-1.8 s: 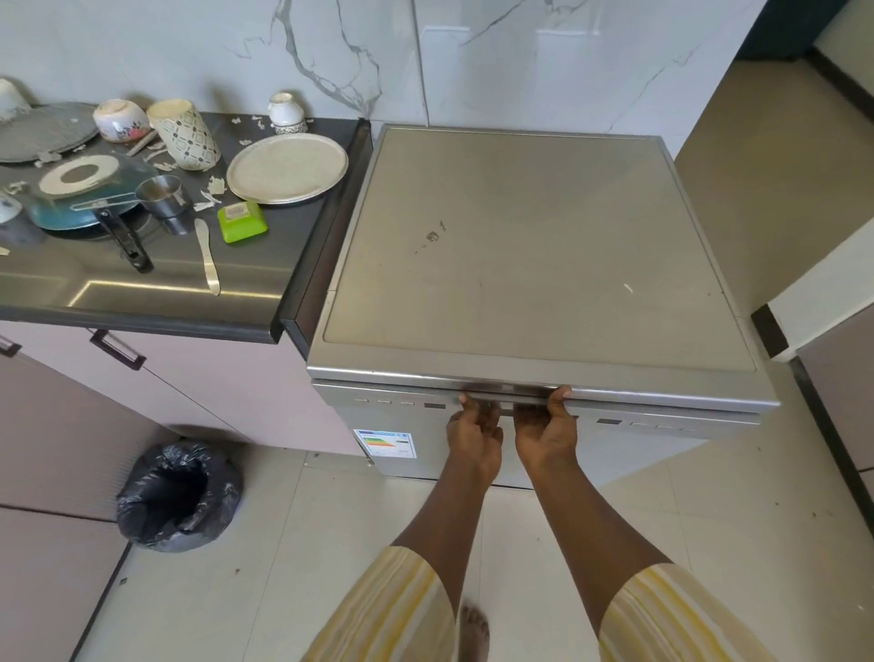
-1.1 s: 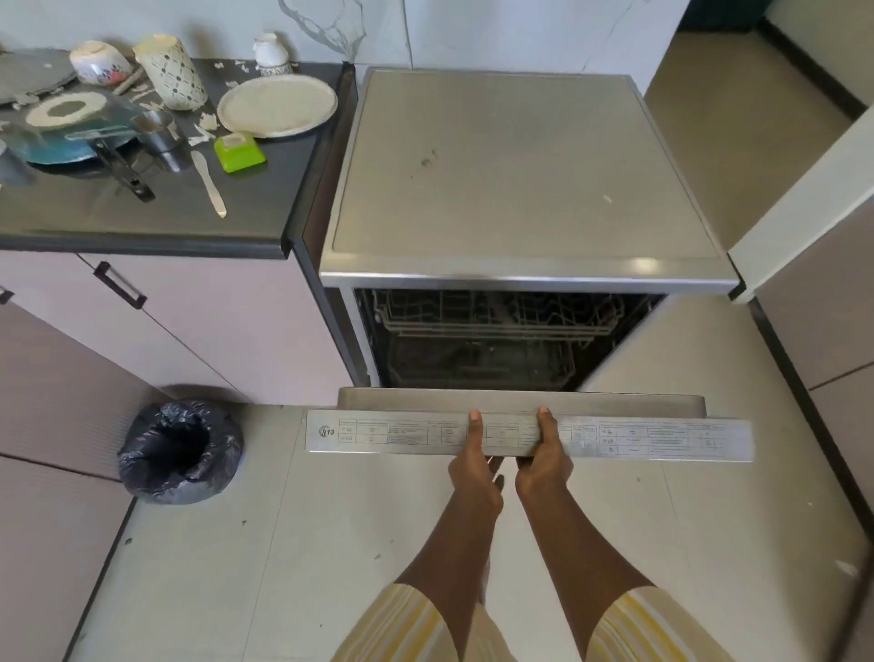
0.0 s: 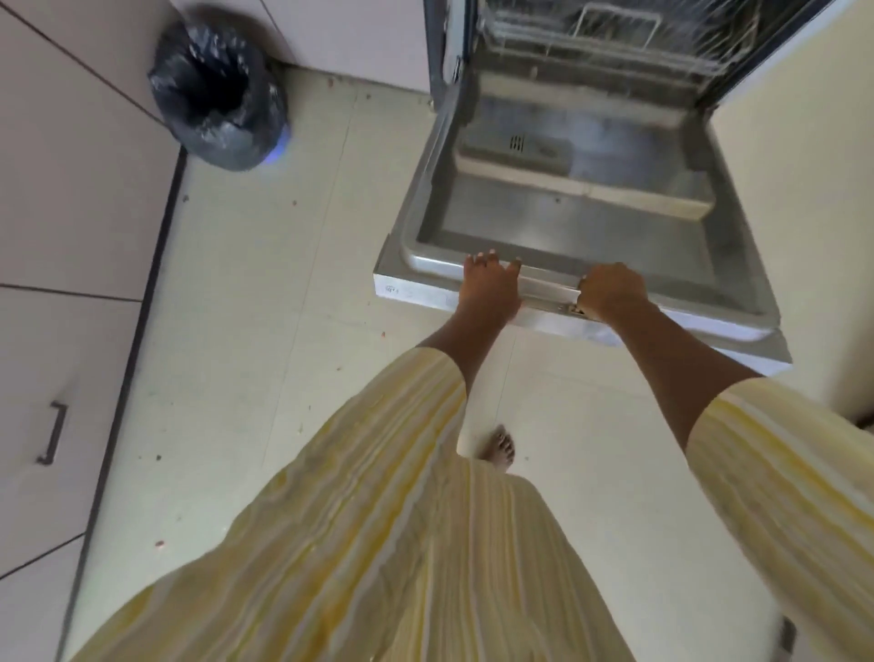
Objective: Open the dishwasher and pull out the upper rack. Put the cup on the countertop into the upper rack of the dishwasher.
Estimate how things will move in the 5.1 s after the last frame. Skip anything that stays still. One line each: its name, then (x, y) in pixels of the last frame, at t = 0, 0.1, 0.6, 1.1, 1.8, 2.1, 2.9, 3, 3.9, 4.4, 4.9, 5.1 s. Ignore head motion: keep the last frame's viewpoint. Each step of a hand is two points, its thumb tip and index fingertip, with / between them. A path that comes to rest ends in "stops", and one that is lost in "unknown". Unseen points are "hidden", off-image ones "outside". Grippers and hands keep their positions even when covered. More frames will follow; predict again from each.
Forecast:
stainless steel dishwasher door: (580, 205) (568, 222) (549, 254) (552, 245) stops
left hand: (516, 296)/(514, 256) (508, 322)/(503, 280) (482, 359)/(481, 328) (479, 355)/(484, 329) (613, 2)/outside outside outside outside (600, 50)/(623, 3) outside outside outside
right hand: (587, 296)/(587, 287) (575, 314)/(578, 306) (528, 362)/(527, 348) (520, 373)/(525, 341) (646, 95)/(696, 26) outside outside outside (704, 73)/(730, 28) (463, 4)/outside outside outside

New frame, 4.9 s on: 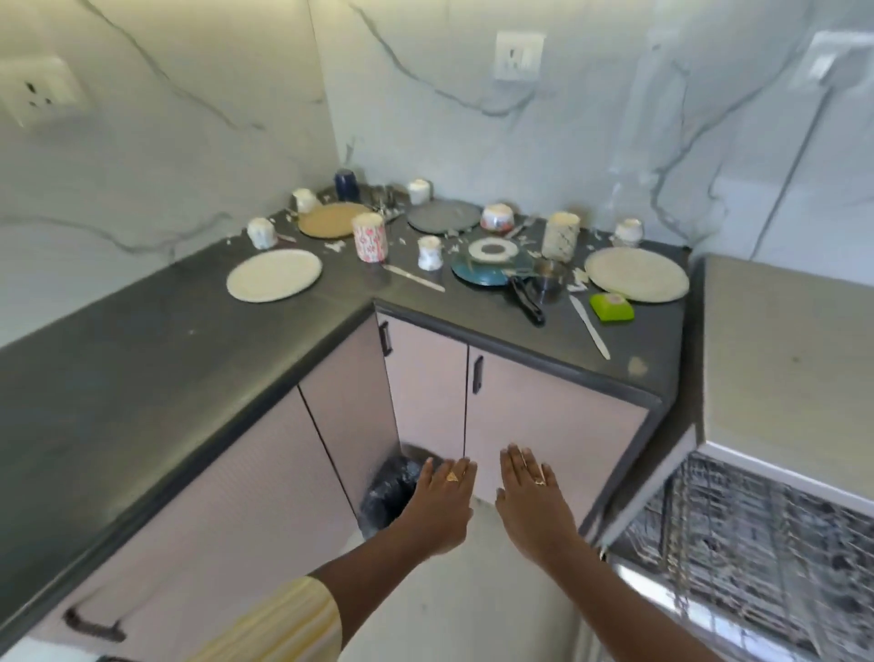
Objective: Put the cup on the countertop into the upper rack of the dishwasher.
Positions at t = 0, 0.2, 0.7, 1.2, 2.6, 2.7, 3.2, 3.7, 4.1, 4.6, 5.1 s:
cream mug with dark dotted pattern: (560, 236) (560, 236) (560, 236) (560, 236) (466, 222) (464, 222) (458, 224) (466, 271) (533, 396) (680, 559) (773, 612)
mug with pink floral pattern: (370, 238) (370, 238) (370, 238) (370, 238) (372, 234) (370, 235) (357, 228) (374, 259) (457, 350) (620, 485) (746, 531)
left hand: (469, 501)/(471, 454) (460, 425)/(458, 382) (475, 279)/(472, 249) (489, 257)/(484, 236) (384, 229)/(352, 215) (381, 231)/(352, 216) (369, 230)/(342, 211) (387, 264)/(363, 236) (468, 366)/(448, 320) (618, 518)/(622, 455) (737, 559)/(751, 503)
right hand: (506, 520)/(509, 488) (481, 422)/(487, 428) (499, 286)/(503, 284) (531, 222)/(570, 198) (466, 198)/(483, 202) (461, 200)/(479, 201) (443, 210)/(463, 190) (447, 264)/(478, 232) (510, 385)/(551, 358) (662, 534)/(734, 540) (757, 584)/(843, 626)

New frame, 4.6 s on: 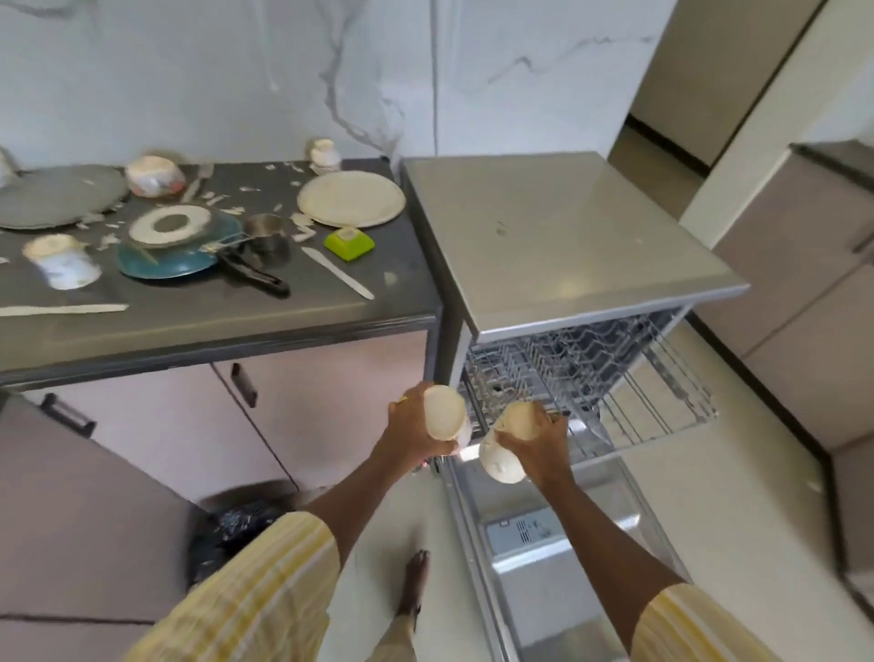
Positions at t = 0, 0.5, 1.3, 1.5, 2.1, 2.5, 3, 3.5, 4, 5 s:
cream mug with dark dotted pattern: (511, 442) (565, 428) (527, 430) (520, 433) (522, 432) (528, 430) (528, 430) hidden hidden hidden
mug with pink floral pattern: (445, 416) (529, 381) (515, 402) (514, 405) (518, 401) (511, 399) stops
left hand: (459, 447)/(434, 388) (534, 406)/(522, 358) (502, 423)/(515, 380) (498, 417)/(512, 380) (504, 412)/(510, 372) (505, 405)/(505, 378) (391, 392)/(375, 368) (153, 389)/(101, 370) outside outside
right hand: (494, 436)/(534, 402) (552, 416)/(598, 407) (514, 440)/(536, 411) (512, 446)/(529, 412) (511, 452)/(537, 415) (511, 425)/(524, 412) (401, 430)/(398, 399) (229, 420)/(207, 379) outside outside

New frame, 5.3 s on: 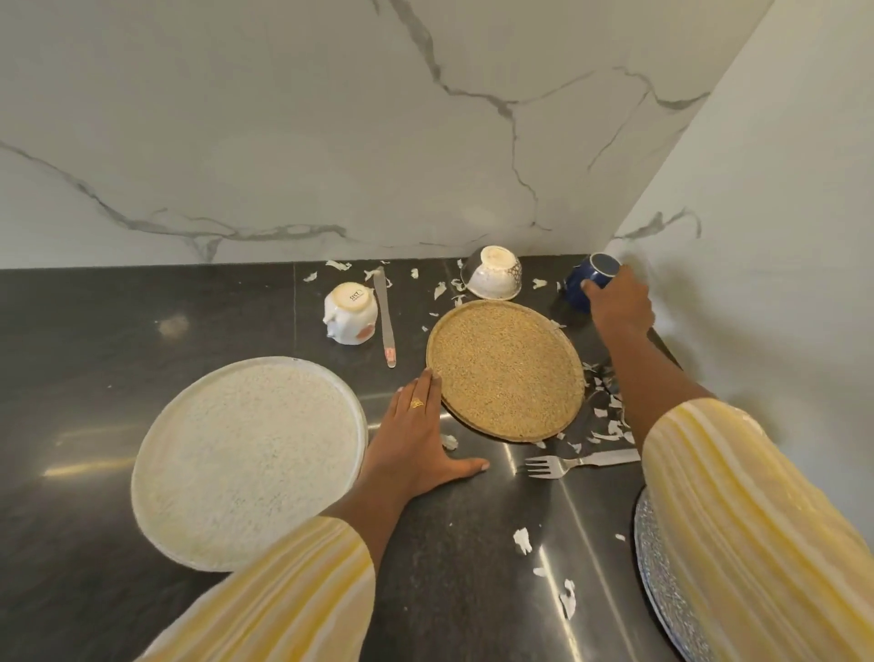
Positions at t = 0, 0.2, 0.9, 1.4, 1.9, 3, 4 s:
dark blue mug: (590, 280) (588, 282) (600, 283) (564, 335) (510, 455) outside hidden
left hand: (488, 456)/(436, 364) (489, 456)/(438, 361) (487, 458)/(437, 364) (492, 468)/(436, 372) (428, 579)/(383, 450) outside unknown
right hand: (587, 280)/(619, 273) (570, 269)/(617, 255) (577, 282)/(622, 261) (537, 353)/(594, 311) (466, 512)/(540, 446) unknown

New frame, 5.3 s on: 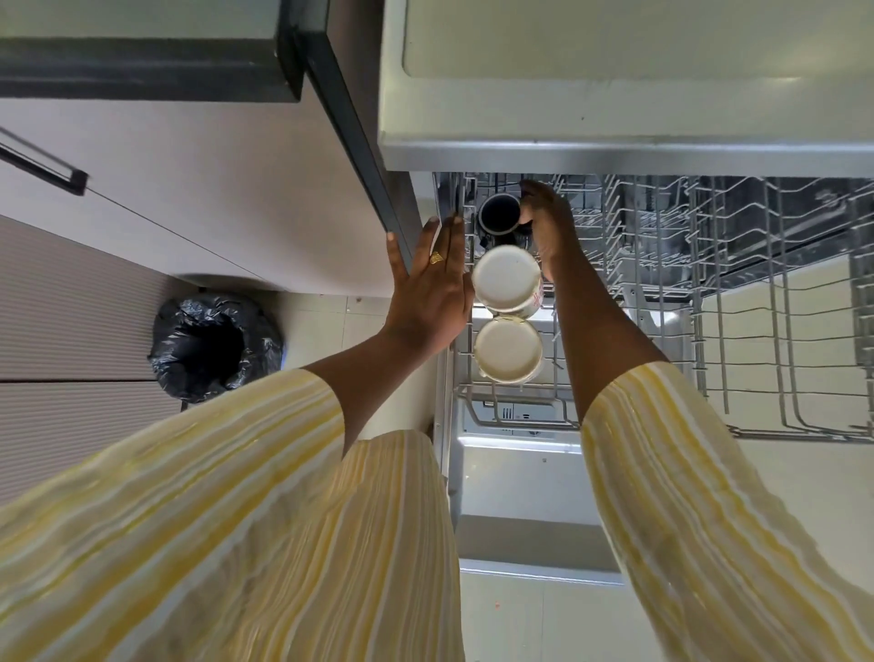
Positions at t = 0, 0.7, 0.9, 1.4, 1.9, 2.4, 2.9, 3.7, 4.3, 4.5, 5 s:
small white cup with blue flowers: outside outside outside outside outside outside outside outside outside outside (162, 250)
small white teacup with patterned rim: outside outside outside outside outside outside outside outside outside outside (304, 282)
left hand: (471, 276)/(453, 226) (337, 352)/(326, 328) (256, 329)/(246, 321) outside outside outside outside outside outside outside (173, 303)/(146, 192)
right hand: (514, 210)/(512, 191) (375, 335)/(380, 310) (268, 312)/(275, 290) outside outside outside outside outside outside outside (248, 324)/(243, 246)

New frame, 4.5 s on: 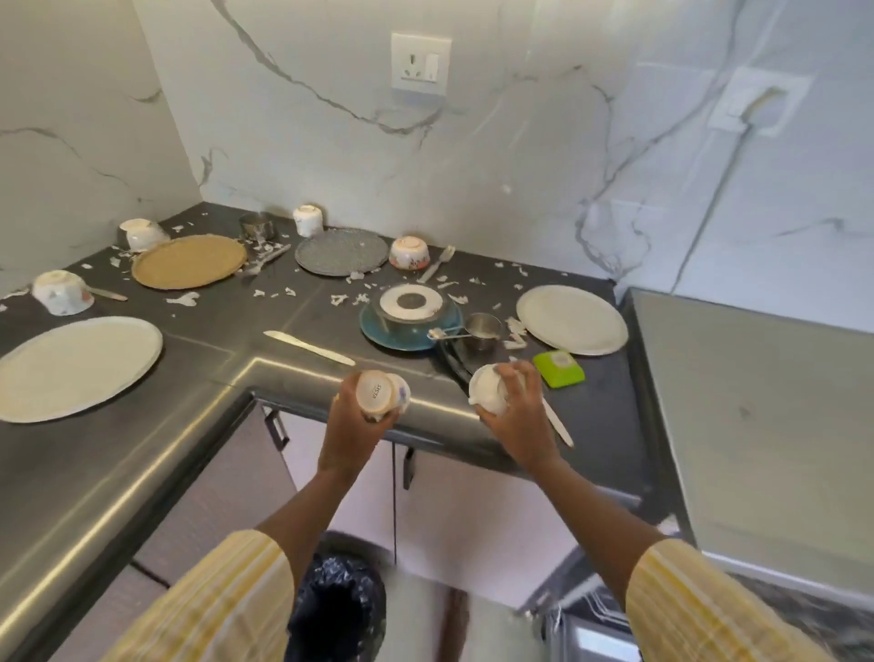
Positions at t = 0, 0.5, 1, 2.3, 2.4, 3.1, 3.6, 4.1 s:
small white cup with blue flowers: (381, 394) (579, 580) outside outside outside outside stops
small white teacup with patterned rim: (490, 388) (647, 619) outside outside outside outside outside hidden
left hand: (402, 412)/(371, 374) (591, 618)/(575, 546) outside/(791, 651) outside/(765, 641) outside/(766, 635) outside/(761, 651) (672, 640)/(663, 609) (475, 547)/(460, 512)
right hand: (473, 411)/(493, 368) (618, 643)/(663, 602) outside outside outside outside (682, 661)/(680, 637) (495, 555)/(484, 545)

